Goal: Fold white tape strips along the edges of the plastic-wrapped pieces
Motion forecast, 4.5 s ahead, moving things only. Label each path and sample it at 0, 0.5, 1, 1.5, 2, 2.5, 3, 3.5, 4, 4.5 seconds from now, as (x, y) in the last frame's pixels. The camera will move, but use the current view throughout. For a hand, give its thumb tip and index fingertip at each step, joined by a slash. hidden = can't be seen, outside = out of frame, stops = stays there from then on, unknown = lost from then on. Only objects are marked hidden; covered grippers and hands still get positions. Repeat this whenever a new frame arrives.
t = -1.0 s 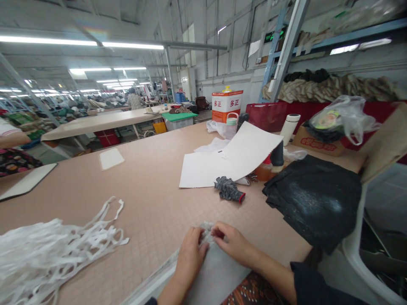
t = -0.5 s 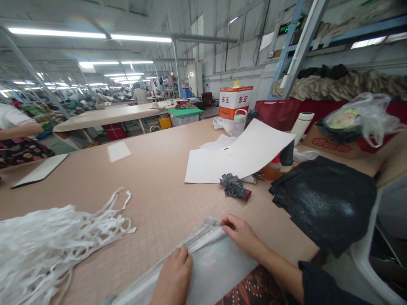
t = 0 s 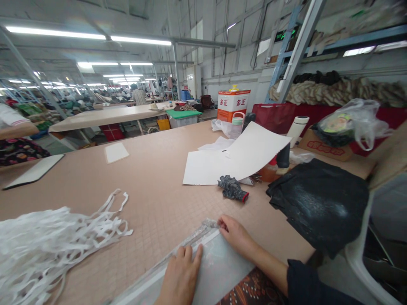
brown patterned piece with translucent plastic covering: (218, 273) (219, 274) (192, 285) (209, 272) (223, 266) (225, 266) (226, 266) (226, 266) (227, 266) (222, 272)
white tape strip: (167, 269) (166, 269) (165, 275) (183, 255) (178, 259) (181, 258) (182, 256) (181, 259) (181, 259) (174, 266)
right hand: (225, 229)/(220, 228) (225, 228)/(218, 227) (228, 241)/(217, 241) (229, 234)/(227, 236) (224, 229)/(219, 218) (224, 226)/(217, 218) (220, 223)/(219, 225) (221, 223)/(217, 223) (220, 219)/(216, 219) (221, 234)/(213, 235)

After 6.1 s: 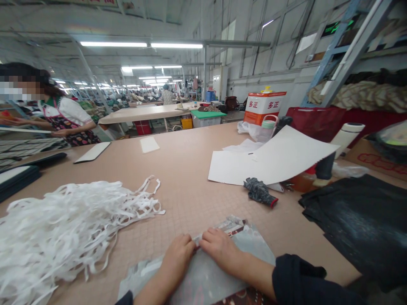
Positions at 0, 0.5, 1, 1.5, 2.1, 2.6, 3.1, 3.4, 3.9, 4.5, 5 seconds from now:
brown patterned piece with translucent plastic covering: (203, 280) (209, 277) (190, 288) (194, 293) (199, 281) (198, 289) (195, 293) (191, 294) (190, 295) (192, 294) (192, 293)
white tape strip: (198, 242) (195, 245) (186, 251) (199, 247) (196, 251) (177, 261) (201, 248) (201, 248) (199, 248) (201, 247) (204, 246)
left hand: (194, 248)/(195, 254) (173, 258)/(178, 261) (170, 263)/(171, 267) (160, 273)/(160, 277) (139, 293)/(146, 292) (141, 294)/(148, 291) (134, 290)/(133, 274) (133, 290)/(135, 275) (131, 285)/(130, 273) (135, 289)/(140, 287) (136, 293)/(146, 277)
right hand: (203, 247)/(205, 248) (247, 234)/(243, 241) (205, 263)/(201, 260) (175, 275)/(172, 275) (150, 285)/(150, 288) (188, 272)/(186, 274) (167, 279)/(160, 282) (153, 274)/(143, 268) (149, 271)/(137, 263) (150, 269)/(142, 279) (146, 269)/(142, 275)

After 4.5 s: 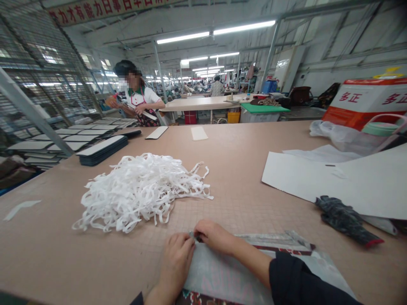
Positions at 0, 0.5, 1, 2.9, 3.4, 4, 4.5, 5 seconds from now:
red patterned piece with translucent plastic covering: hidden hidden hidden (261, 277) (262, 275) (248, 271) stops
left hand: (192, 245)/(195, 246) (191, 248)/(198, 241) (191, 247)/(198, 243) (250, 264)/(254, 252) (223, 255)/(223, 254) (218, 254)/(221, 251) (196, 211)/(202, 203) (182, 200)/(180, 187)
right hand: (202, 236)/(196, 241) (198, 235)/(194, 238) (198, 233)/(195, 233) (274, 253)/(269, 253) (305, 263)/(293, 252) (236, 249)/(227, 248) (234, 205)/(225, 196) (275, 171)/(273, 174)

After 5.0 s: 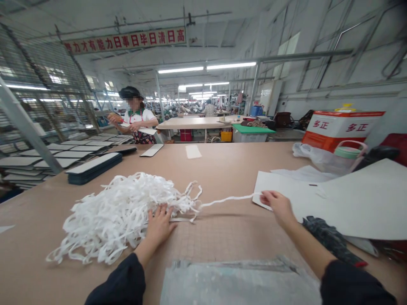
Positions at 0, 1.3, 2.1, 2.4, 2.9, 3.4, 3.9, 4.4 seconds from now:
white tape strip: (226, 199) (260, 299) (234, 266) (234, 275) (236, 274) (235, 271) (239, 267) (239, 261)
left hand: (175, 223)/(173, 208) (250, 253)/(251, 267) (188, 257)/(184, 259) (186, 272)/(187, 277) (187, 270)/(186, 277) (189, 278)/(199, 272) (224, 278)/(234, 272) (240, 285)/(251, 276)
right hand: (263, 192)/(262, 195) (246, 253)/(240, 250) (279, 274)/(284, 285) (281, 275)/(284, 285) (281, 274)/(285, 283) (284, 274)/(287, 282) (282, 273)/(284, 277) (309, 277)/(304, 274)

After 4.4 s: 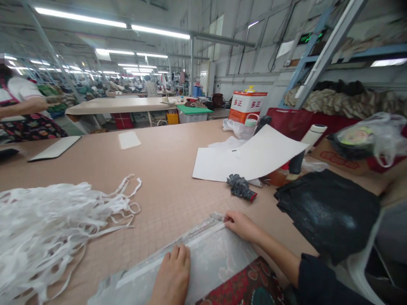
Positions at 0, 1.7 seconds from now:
white tape strip: (178, 244) (188, 245)
left hand: (178, 267)/(189, 251) (157, 268)/(166, 267)

